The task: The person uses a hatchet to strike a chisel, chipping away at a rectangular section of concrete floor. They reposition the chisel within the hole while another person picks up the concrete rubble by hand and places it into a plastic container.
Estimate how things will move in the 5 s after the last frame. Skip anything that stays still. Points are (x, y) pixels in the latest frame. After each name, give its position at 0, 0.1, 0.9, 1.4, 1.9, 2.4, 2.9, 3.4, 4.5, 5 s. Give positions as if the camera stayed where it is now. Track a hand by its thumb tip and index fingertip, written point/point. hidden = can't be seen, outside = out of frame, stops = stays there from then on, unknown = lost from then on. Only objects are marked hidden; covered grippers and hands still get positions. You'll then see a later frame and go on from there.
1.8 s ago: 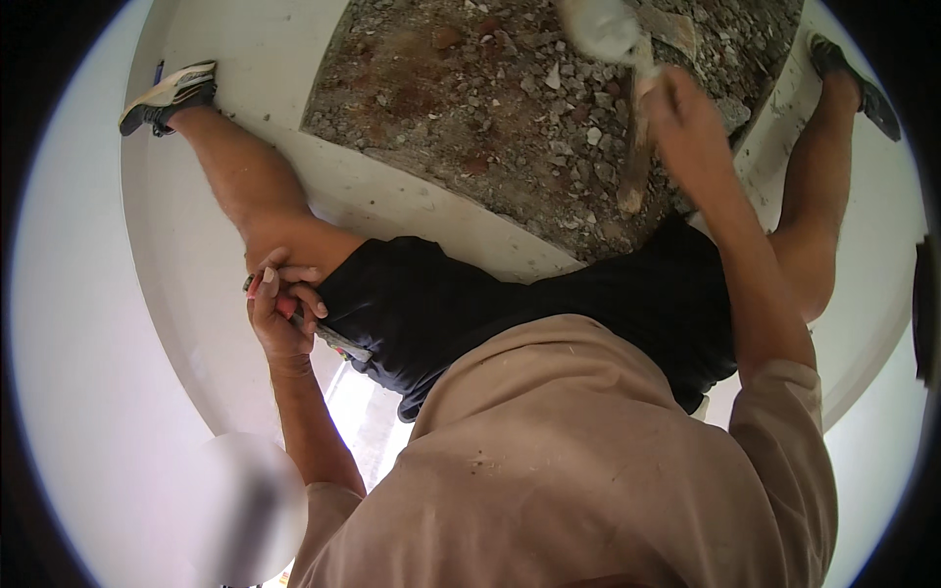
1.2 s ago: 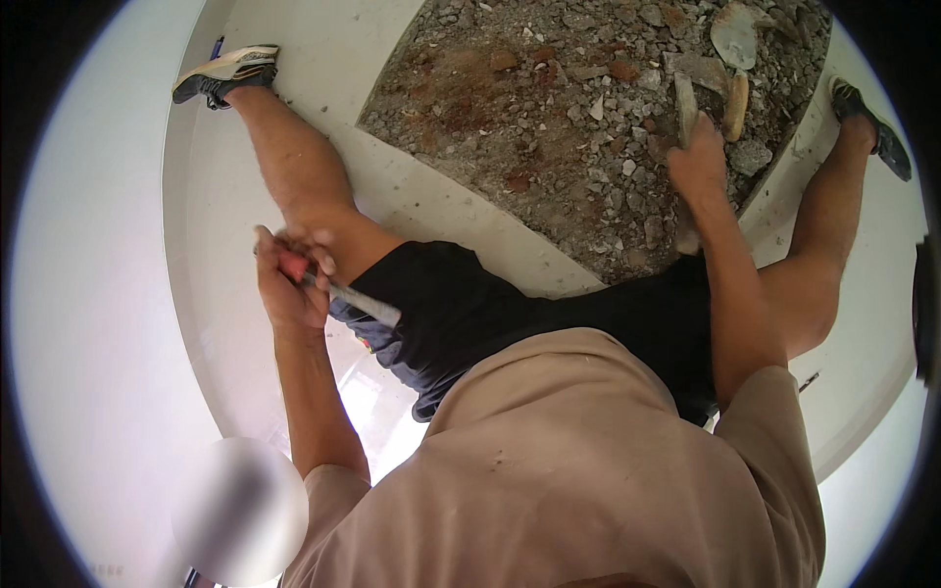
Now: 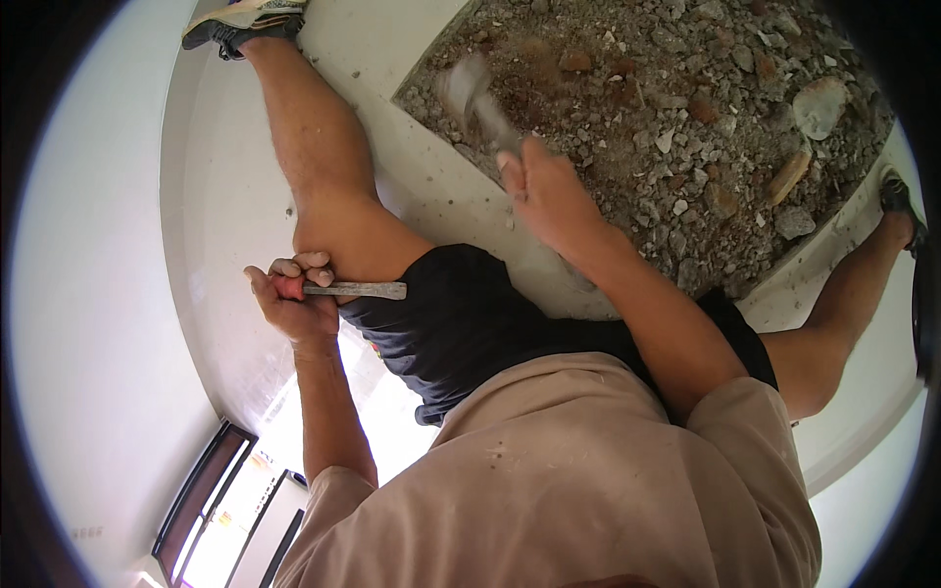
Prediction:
wooden-handled hatchet: (509, 143) (512, 149) (507, 127) (503, 161) (527, 128) (527, 177) (554, 127) (601, 164) (531, 162) (528, 167)
steel chisel with red grip: (335, 290) (334, 290) (335, 289) (335, 287) (338, 286) (334, 276) (339, 287) (339, 269) (336, 275) (334, 280)
left hand: (244, 273)/(291, 276) (244, 273)/(290, 278) (249, 268)/(293, 272) (250, 267)/(293, 270) (252, 265)/(295, 270) (249, 255)/(293, 259) (255, 260)/(297, 264) (257, 251)/(298, 255) (253, 255)/(296, 260) (256, 256)/(298, 264)
right hand: (506, 153)/(529, 164) (503, 157)/(528, 166) (498, 148)/(525, 161) (499, 173)/(526, 183) (513, 155)/(535, 159) (530, 181)/(557, 182) (546, 174)/(566, 174) (570, 194)/(590, 200) (536, 173)/(543, 148) (533, 178)/(536, 160)

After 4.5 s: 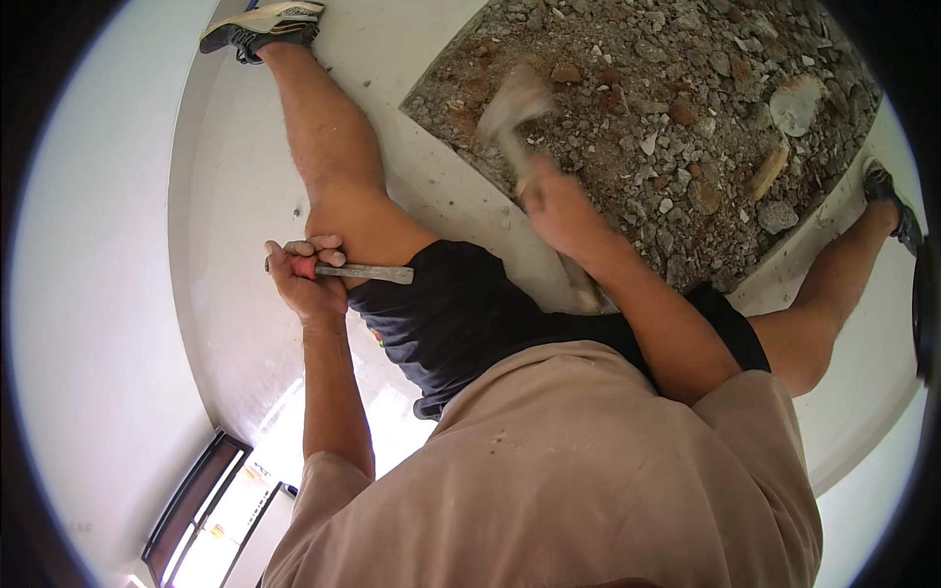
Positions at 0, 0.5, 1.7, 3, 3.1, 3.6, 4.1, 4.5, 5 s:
wooden-handled hatchet: (525, 166) (523, 171) (532, 132) (483, 143) (510, 153) (663, 195) (635, 272) (630, 292) (647, 251)
right hand: (529, 177)/(536, 155) (527, 182)/(530, 166) (532, 154)/(538, 125) (477, 159)/(490, 152) (497, 171)/(509, 166) (653, 219)/(659, 226) (630, 287)/(645, 283) (633, 294)/(649, 293) (644, 277)/(662, 277)

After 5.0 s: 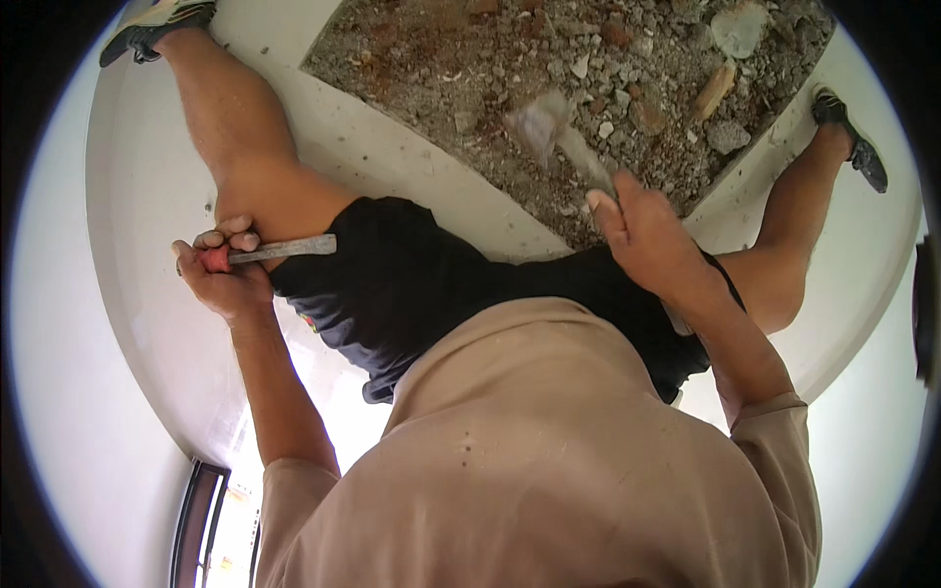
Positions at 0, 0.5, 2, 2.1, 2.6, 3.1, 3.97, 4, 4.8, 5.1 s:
wooden-handled hatchet: (597, 178) (593, 215) (607, 201) (610, 194) (777, 151) (829, 318) (721, 330) (720, 328) hidden hidden
right hand: (598, 206)/(618, 206) (589, 222)/(610, 219) (607, 216)/(626, 214) (604, 214)/(623, 212) (744, 156)/(736, 151) (819, 296)/(817, 294) (700, 318)/(714, 320) (699, 316)/(713, 317) (717, 315)/(711, 317) (817, 380)/(818, 369)

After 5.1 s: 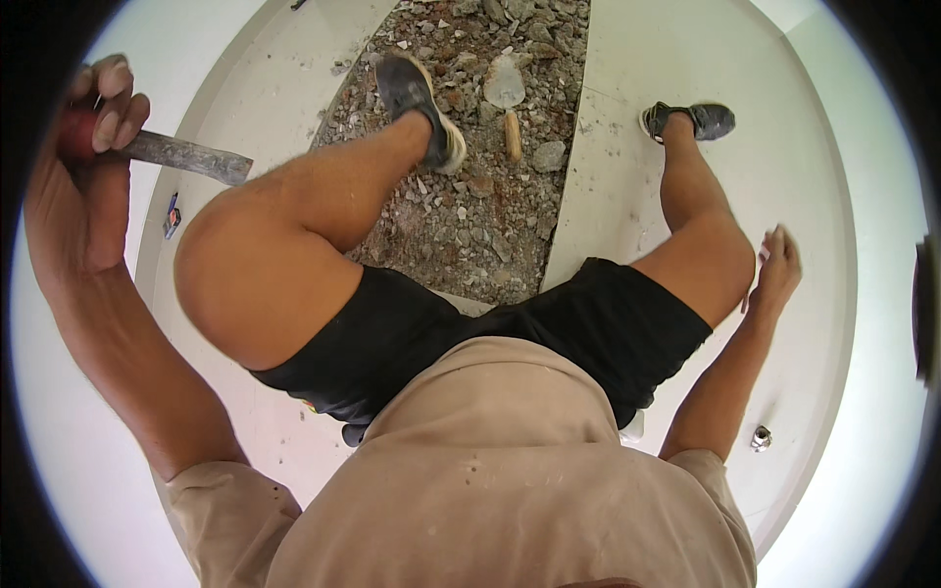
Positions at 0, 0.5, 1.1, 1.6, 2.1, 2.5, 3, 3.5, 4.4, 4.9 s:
steel chisel with red grip: (147, 146) (408, 143) (423, 168) (412, 172) (422, 175) (415, 178) (399, 169) (405, 173) (419, 168) (424, 177)
wooden-handled metal trowel: (509, 109) (509, 109) (559, 122) (572, 115) (575, 124) (578, 138) (563, 217) (612, 203) (763, 252) (696, 304)
right hand: (770, 229)/(767, 225) (527, 147)/(546, 127) (549, 138)/(553, 147) (546, 117)/(545, 124) (552, 124)/(553, 133) (561, 140)/(564, 150) (534, 213)/(536, 223) (608, 202)/(617, 193) (744, 238)/(741, 254) (691, 305)/(695, 306)

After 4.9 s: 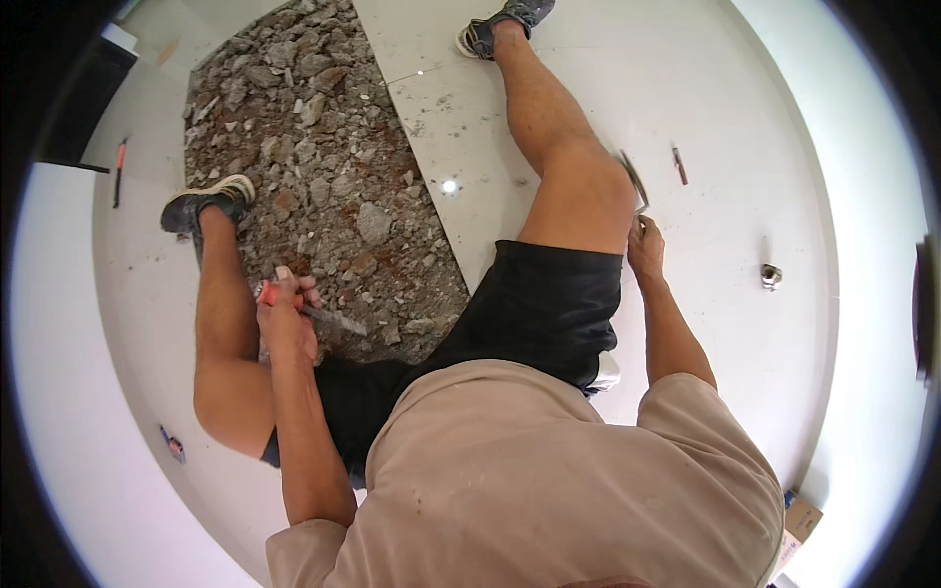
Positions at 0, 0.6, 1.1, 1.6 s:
wooden-handled hatchet: hidden hidden (630, 270) (722, 168)
steel chisel with red grip: (310, 310) (91, 427) (294, 82) (349, 71)
right hand: (634, 221)/(639, 216) (610, 248)/(621, 233) (626, 246)/(628, 243) (697, 154)/(690, 164)

